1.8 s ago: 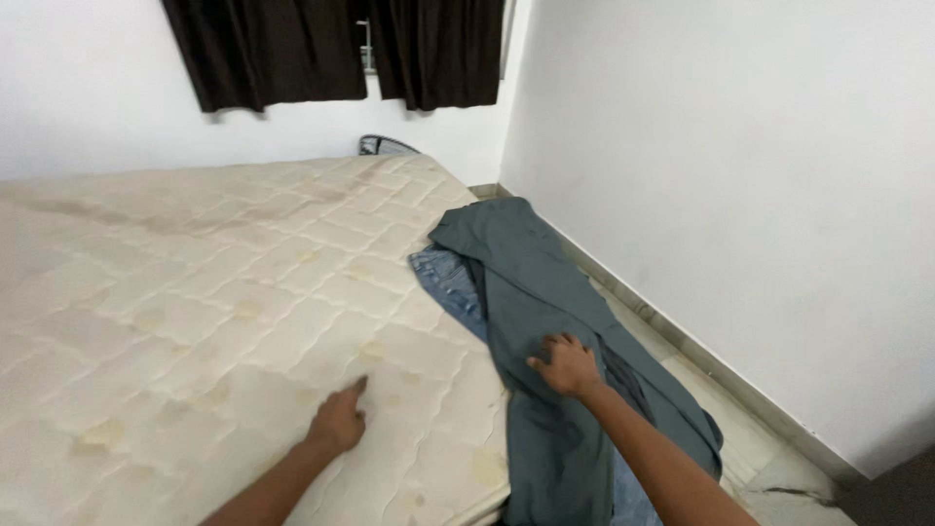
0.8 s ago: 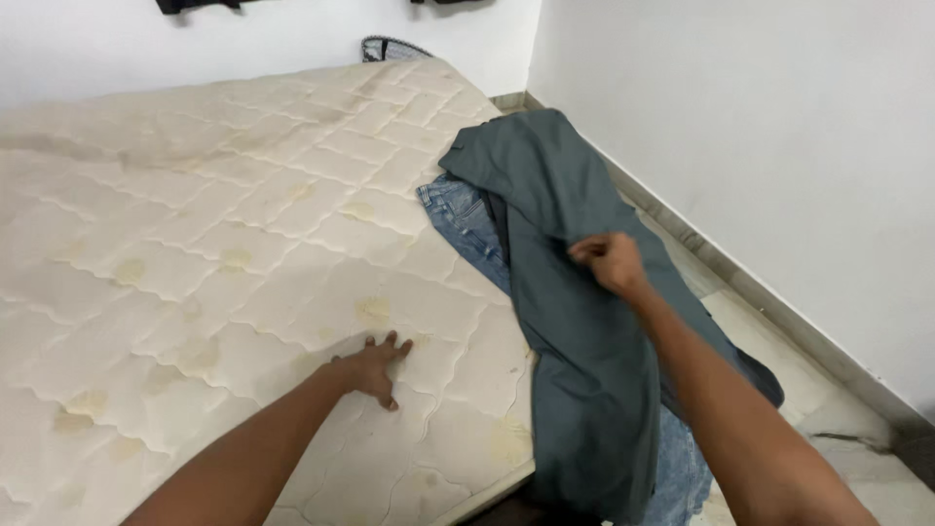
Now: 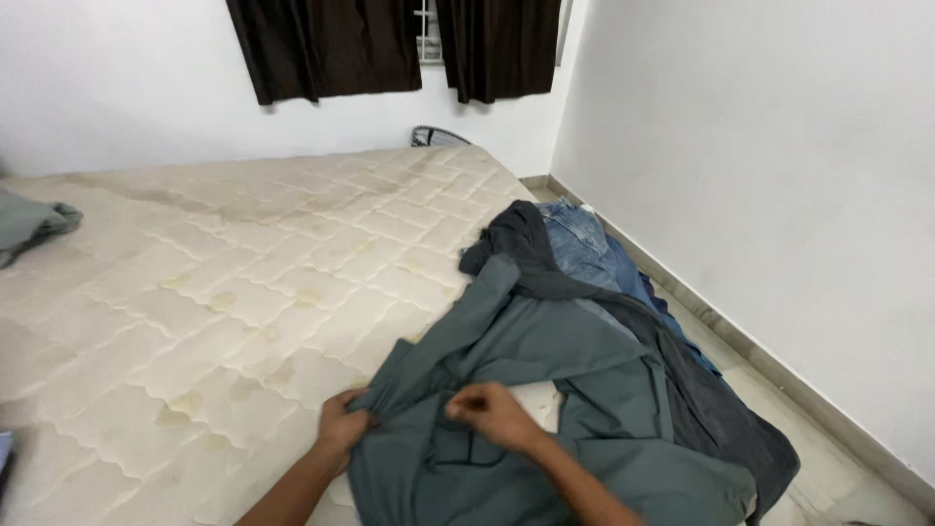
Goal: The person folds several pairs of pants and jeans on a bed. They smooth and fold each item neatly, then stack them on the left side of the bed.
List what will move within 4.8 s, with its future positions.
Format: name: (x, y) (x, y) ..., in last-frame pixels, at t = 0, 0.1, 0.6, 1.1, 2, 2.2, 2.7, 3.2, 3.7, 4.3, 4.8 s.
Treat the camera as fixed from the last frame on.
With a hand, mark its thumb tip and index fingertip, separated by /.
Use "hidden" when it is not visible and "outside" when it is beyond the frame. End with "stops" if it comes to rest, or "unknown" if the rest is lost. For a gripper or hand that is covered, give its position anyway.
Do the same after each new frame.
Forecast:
gray-green trousers: (504, 387) (482, 405) (348, 435) (262, 485) outside outside outside outside outside outside outside
left hand: (373, 422)/(370, 395) (330, 443)/(332, 417) (93, 450)/(71, 447) (1, 524)/(61, 525) (176, 483)/(156, 465) (78, 486)/(107, 462) (148, 463)/(206, 455) outside/(79, 418) outside/(172, 522) (191, 483)/(201, 481) (35, 454)/(53, 467)
right hand: (451, 414)/(452, 411) (470, 409)/(479, 390) outside (386, 463)/(399, 396) (162, 482)/(157, 445) (277, 402)/(288, 383) outside (316, 462)/(313, 450) (384, 391)/(402, 368) (428, 427)/(430, 425) (443, 329)/(455, 330)

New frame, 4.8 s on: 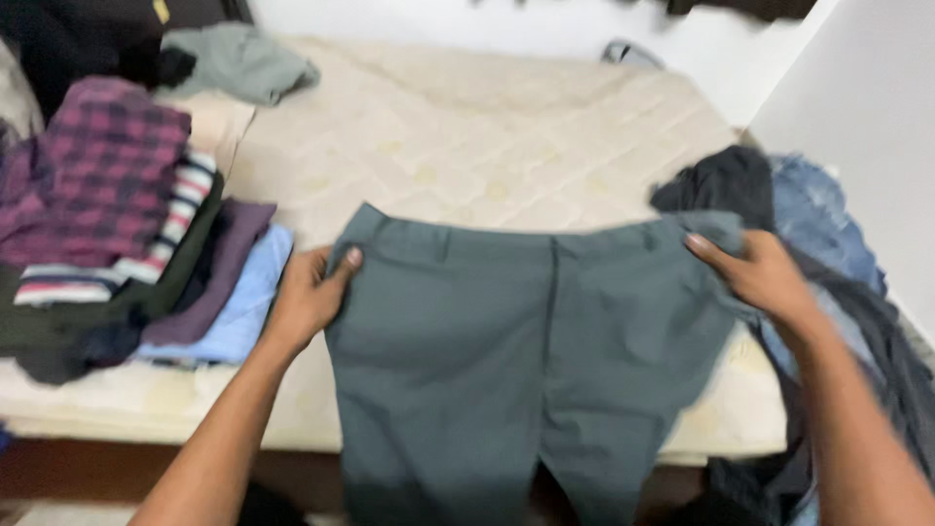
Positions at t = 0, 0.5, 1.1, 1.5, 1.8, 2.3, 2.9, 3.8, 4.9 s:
gray-green trousers: (533, 380) (491, 321) (492, 323) (492, 324) (496, 327) (504, 343) (494, 338) (424, 334) (404, 350)
left hand: (359, 251)/(358, 266) (368, 289)/(332, 282) (344, 292)/(331, 300) (356, 350)/(336, 337) (374, 325)/(348, 323) (575, 410)/(556, 402) (483, 337)/(461, 281) (364, 298)/(357, 282) (395, 326)/(365, 322)
right hand: (697, 248)/(701, 254) (590, 285)/(623, 276) (623, 278)/(627, 290) (646, 380)/(650, 368) (664, 383)/(688, 361) (670, 413)/(679, 415) (658, 312)/(654, 305) (469, 213)/(475, 206) (402, 426)/(416, 394)

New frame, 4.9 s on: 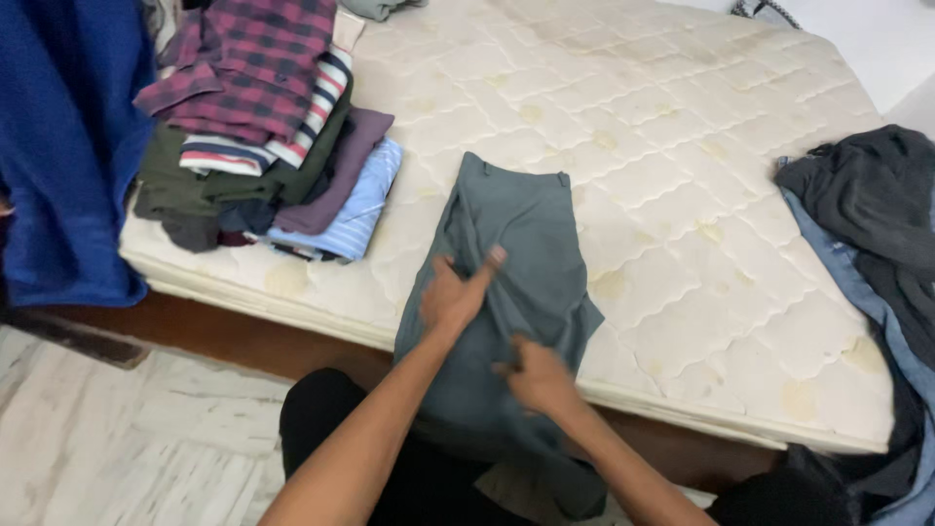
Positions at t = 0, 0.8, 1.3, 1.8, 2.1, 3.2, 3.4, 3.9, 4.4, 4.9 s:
gray-green trousers: (504, 300) (509, 314) (511, 309) (497, 310) (506, 273) (525, 238) (520, 259) (552, 285) (568, 297) (578, 325)
left hand: (501, 274)/(468, 267) (424, 341)/(410, 336) (427, 345)/(404, 353) (453, 230)/(414, 219) (478, 206)/(455, 195) (477, 221)/(473, 228) (478, 260)/(471, 258) (524, 383)/(494, 357) (516, 366)/(521, 367) (552, 460)/(527, 379)
right hand: (498, 370)/(511, 343) (594, 346)/(612, 333) (593, 352)/(619, 311) (575, 232)/(589, 228) (544, 207)/(567, 191) (556, 266)/(602, 235) (551, 307)/(562, 265) (598, 374)/(625, 345) (652, 366)/(631, 339) (629, 492)/(628, 378)

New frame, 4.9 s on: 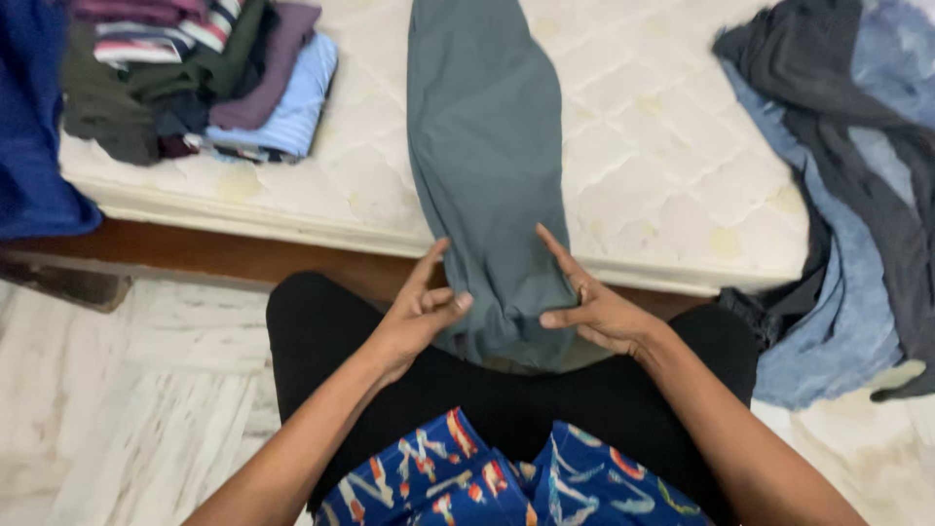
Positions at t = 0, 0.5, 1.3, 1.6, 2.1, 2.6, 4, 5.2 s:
gray-green trousers: (489, 183) (488, 221) (473, 117) (474, 121) (468, 108) (477, 123) (468, 110) (474, 118)
left hand: (467, 301)/(446, 241) (461, 328)/(476, 314) (430, 195)/(396, 174) (428, 178)/(393, 134) (447, 180)/(448, 154) (397, 232)/(440, 187) (417, 190)/(384, 163) (399, 207)/(437, 174)
right hand: (542, 325)/(541, 230) (580, 337)/(571, 331) (519, 205)/(539, 178) (516, 179)/(499, 133) (484, 180)/(485, 157) (564, 217)/(514, 193) (534, 153)/(554, 135) (563, 207)/(527, 172)

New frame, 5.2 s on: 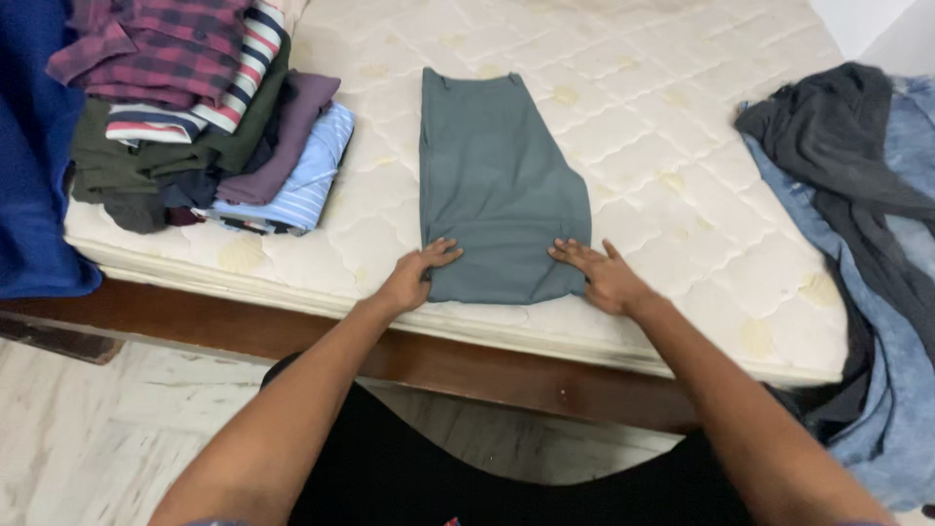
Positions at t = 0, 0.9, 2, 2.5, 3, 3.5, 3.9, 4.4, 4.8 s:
gray-green trousers: (501, 197) (498, 229) (480, 225) (490, 234) (495, 207) (498, 226) (503, 223) (483, 225) (474, 225)
left hand: (421, 282)/(462, 251) (444, 279)/(419, 256) (393, 213)/(388, 215) (423, 227)/(408, 225) (395, 278)/(443, 234) (421, 297)/(440, 250) (411, 232)/(413, 253) (411, 208)/(402, 244) (422, 236)/(384, 230)
right hand: (591, 288)/(554, 251) (578, 256)/(585, 273) (546, 225)/(569, 211) (542, 225)/(547, 192) (609, 282)/(556, 258) (585, 271)/(569, 244) (588, 235)/(592, 258) (554, 234)/(573, 241) (490, 212)/(499, 169)

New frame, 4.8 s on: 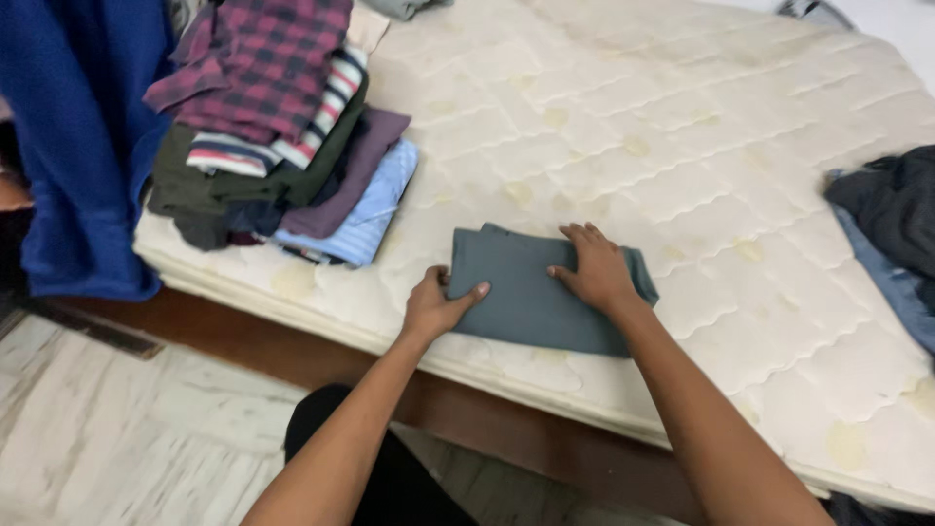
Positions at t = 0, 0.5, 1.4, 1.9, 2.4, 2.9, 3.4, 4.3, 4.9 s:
gray-green trousers: (544, 289) (545, 334) (445, 220) (356, 53) (331, 29) (353, 98) (310, 79) (310, 79) hidden
left hand: (484, 291)/(442, 277) (440, 313)/(431, 307) (368, 167)/(337, 149) outside outside (248, 87)/(247, 47) (310, 58)/(310, 5) (746, 288)/(769, 221) (753, 346)/(799, 273)
right hand: (555, 271)/(568, 228) (544, 328)/(563, 283) (417, 161)/(438, 154) outside outside (291, 63)/(368, 39) (435, 72)/(482, 49) (890, 333)/(904, 326) outside

